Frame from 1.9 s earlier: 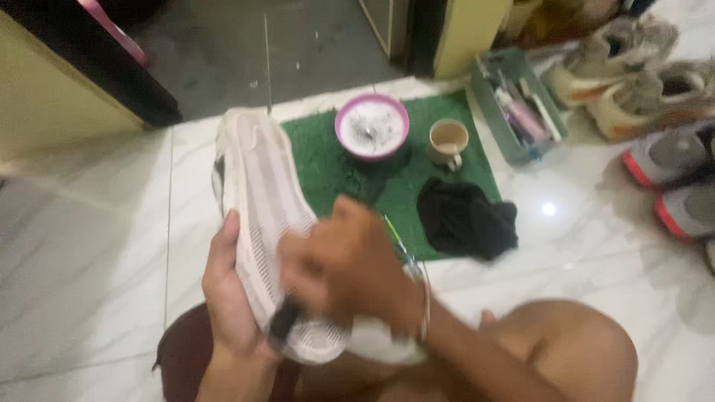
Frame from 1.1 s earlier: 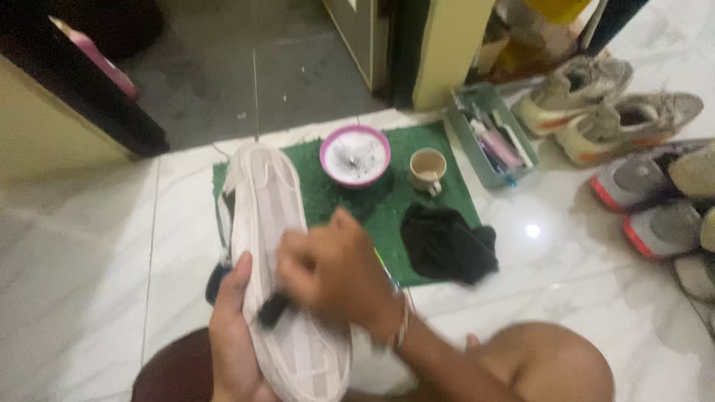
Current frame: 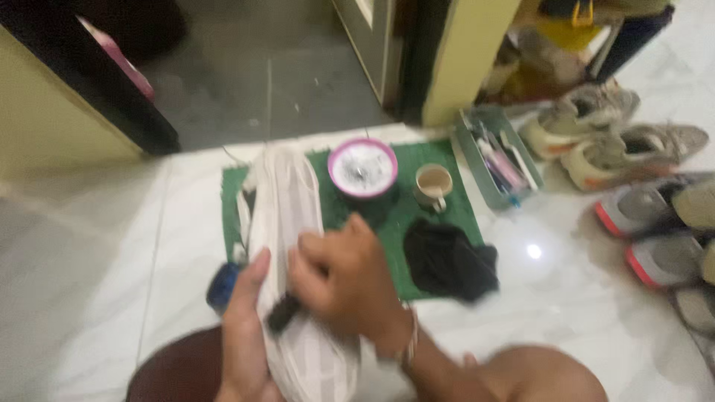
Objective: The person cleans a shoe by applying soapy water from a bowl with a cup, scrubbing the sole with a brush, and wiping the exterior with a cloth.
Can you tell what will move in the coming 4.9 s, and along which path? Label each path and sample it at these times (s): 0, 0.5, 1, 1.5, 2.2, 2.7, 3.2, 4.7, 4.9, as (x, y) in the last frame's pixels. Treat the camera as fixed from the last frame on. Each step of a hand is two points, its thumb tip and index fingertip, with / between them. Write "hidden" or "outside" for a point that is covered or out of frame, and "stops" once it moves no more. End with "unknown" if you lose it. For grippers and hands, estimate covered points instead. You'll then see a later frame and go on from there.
black and white sneaker: (296, 268) (296, 269) (292, 269) (280, 264) (292, 293) (307, 302) (302, 287) (285, 271) (281, 260)
black scrubbing brush: (290, 306) (296, 303) (305, 285) (320, 284) (310, 283) (388, 197) (332, 263) (309, 296) (299, 287)
left hand: (264, 259)/(301, 243) (262, 253)/(306, 237) (256, 254)/(306, 238) (245, 252)/(293, 231) (249, 261)/(302, 247) (257, 258)/(313, 247) (259, 260)/(311, 248) (271, 240)/(307, 251) (267, 237)/(304, 247)
right hand: (304, 265)/(327, 277) (313, 269)/(318, 277) (318, 247)/(325, 257) (317, 246)/(326, 254) (323, 250)/(340, 262) (380, 200)/(400, 222) (325, 240)/(340, 253) (308, 291)/(301, 273) (311, 304)/(301, 283)

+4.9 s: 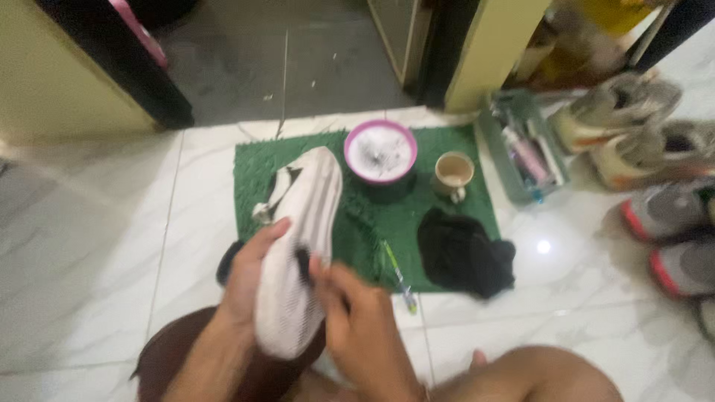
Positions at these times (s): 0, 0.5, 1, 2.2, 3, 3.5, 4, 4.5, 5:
black and white sneaker: (297, 248) (312, 255) (293, 246) (296, 256) (277, 248) (203, 237) (140, 250) (142, 246) (182, 235)
black scrubbing brush: (315, 277) (329, 256) (312, 286) (317, 282) (300, 280) (351, 235) (372, 255) stops
blue and grey cloth: (229, 262) (229, 262) (229, 262) (229, 262) hidden hidden (283, 283) (172, 281) (234, 266)
left hand: (285, 223)/(321, 236) (294, 223)/(334, 234) (273, 218)/(314, 225) (274, 231)/(317, 241) (254, 226)/(298, 219) (142, 218)/(221, 197) (69, 235)/(155, 212) (103, 264)/(162, 247) (131, 257)/(207, 233)
right hand: (327, 295)/(317, 273) (330, 277)/(324, 264) (321, 265)/(318, 262) (318, 287)/(313, 274) (310, 251)/(311, 243) (347, 243)/(346, 227) (261, 272)/(266, 270) (164, 316)/(133, 286) (243, 339)/(191, 322)

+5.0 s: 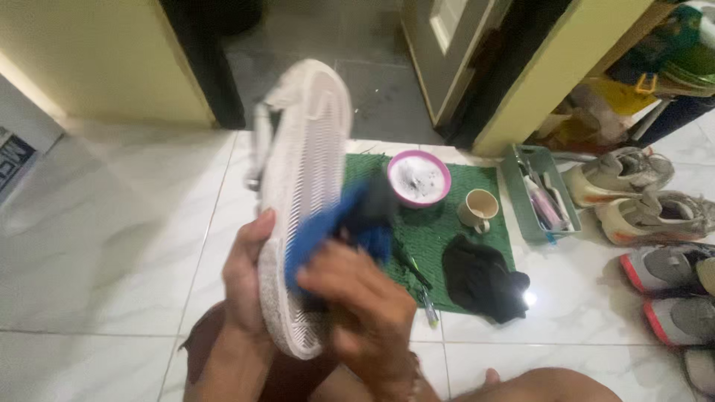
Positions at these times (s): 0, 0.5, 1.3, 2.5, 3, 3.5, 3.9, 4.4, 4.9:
black and white sneaker: (302, 207) (305, 189) (288, 150) (333, 190) (317, 229) (304, 243) (369, 236) (288, 178) (343, 177)
blue and grey cloth: (341, 237) (412, 248) (380, 226) (327, 309) (354, 288) (372, 243) (436, 188) (587, 228) (510, 197)
left hand: (267, 216)/(315, 209) (263, 229)/(314, 213) (308, 248)/(323, 223) (275, 230)/(331, 219) (278, 242)/(338, 243) (273, 239)/(332, 242) (297, 231)/(350, 232) (244, 167)/(274, 147) (359, 183)/(334, 158)
right hand: (350, 293)/(326, 269) (413, 240)/(404, 225) (377, 270)/(370, 246) (316, 350)/(303, 330) (379, 301)/(362, 262) (380, 288)/(362, 254) (425, 180)/(456, 139) (600, 217)/(594, 207) (466, 188)/(460, 166)

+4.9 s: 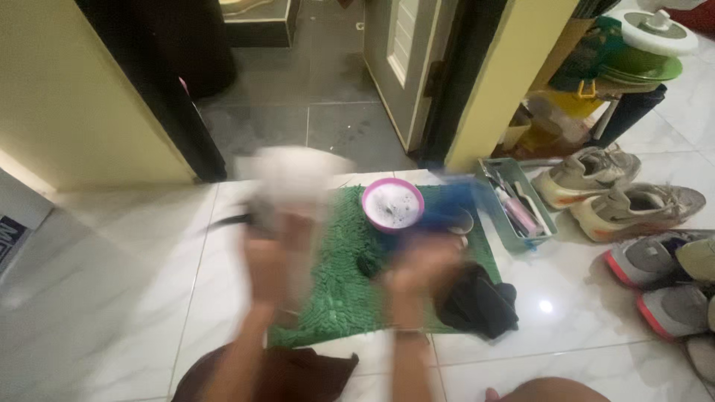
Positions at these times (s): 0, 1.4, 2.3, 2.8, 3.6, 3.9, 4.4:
black and white sneaker: (290, 218) (224, 232) (128, 260) (115, 254) (153, 259) (114, 256) (160, 239)
blue and grey cloth: (441, 212) (371, 312) (341, 290) (324, 307) (156, 260) (136, 271) (203, 300)
left hand: (304, 221)/(281, 200) (131, 252)/(163, 195) (131, 266)/(131, 222) (84, 296)/(6, 288) (128, 240)/(107, 245) (96, 233)/(43, 243) (127, 192)/(82, 182)
right hand: (400, 211)/(396, 189) (382, 275)/(382, 258) (358, 248)/(358, 225) (354, 279)/(346, 243) (181, 247)/(173, 183) (147, 278)/(161, 218) (264, 276)/(265, 269)

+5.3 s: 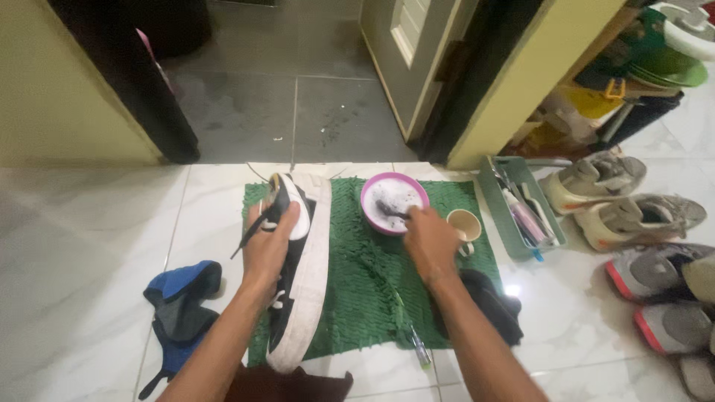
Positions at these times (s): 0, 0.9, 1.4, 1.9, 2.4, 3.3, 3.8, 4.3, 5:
black and white sneaker: (296, 268) (299, 278) (301, 304) (291, 310) (292, 314) (296, 302) (301, 302) (304, 312) (304, 316)
black scrubbing brush: (400, 214) (365, 316) (337, 327) (308, 332) (304, 336) (324, 300) (327, 302) (319, 327) (321, 322)
left hand: (296, 206)/(282, 207) (328, 221)/(310, 215) (328, 256)/(311, 242) (318, 254)/(306, 240) (310, 255)/(298, 243) (305, 264)/(300, 269) (312, 272)/(299, 263) (332, 281)/(308, 250) (335, 282)/(311, 250)
right hand: (408, 227)/(411, 218) (360, 288)/(355, 282) (339, 318)/(336, 310) (325, 323)/(323, 320) (326, 323)/(321, 319) (337, 317)/(335, 319) (344, 314)/(343, 313) (340, 328)/(334, 325) (334, 321)/(322, 316)

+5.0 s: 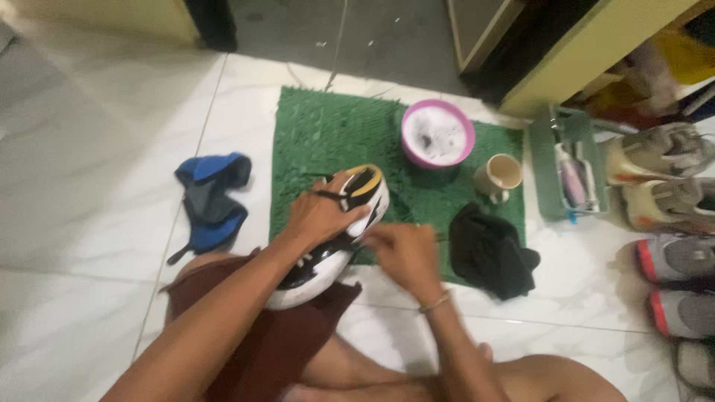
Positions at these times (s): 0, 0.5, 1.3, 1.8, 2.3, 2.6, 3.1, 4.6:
black and white sneaker: (331, 237) (323, 229) (349, 194) (362, 201) (350, 216) (358, 208) (353, 204) (371, 188)
black scrubbing brush: (362, 241) (360, 240) (372, 230) (392, 225) (419, 212) (419, 217) (414, 218) (400, 244)
left hand: (368, 212)/(349, 175) (362, 189)/(341, 153) (390, 162)/(370, 112) (410, 169)/(388, 115) (396, 173)/(363, 143) (401, 161)/(373, 134) (401, 159)/(363, 124) (396, 129)/(354, 117)
right hand: (360, 248)/(350, 241) (371, 257)/(362, 247) (387, 249)/(376, 244) (411, 250)/(389, 236) (428, 243)/(412, 229) (428, 232)/(416, 223) (423, 250)/(413, 236) (423, 244)/(419, 243)

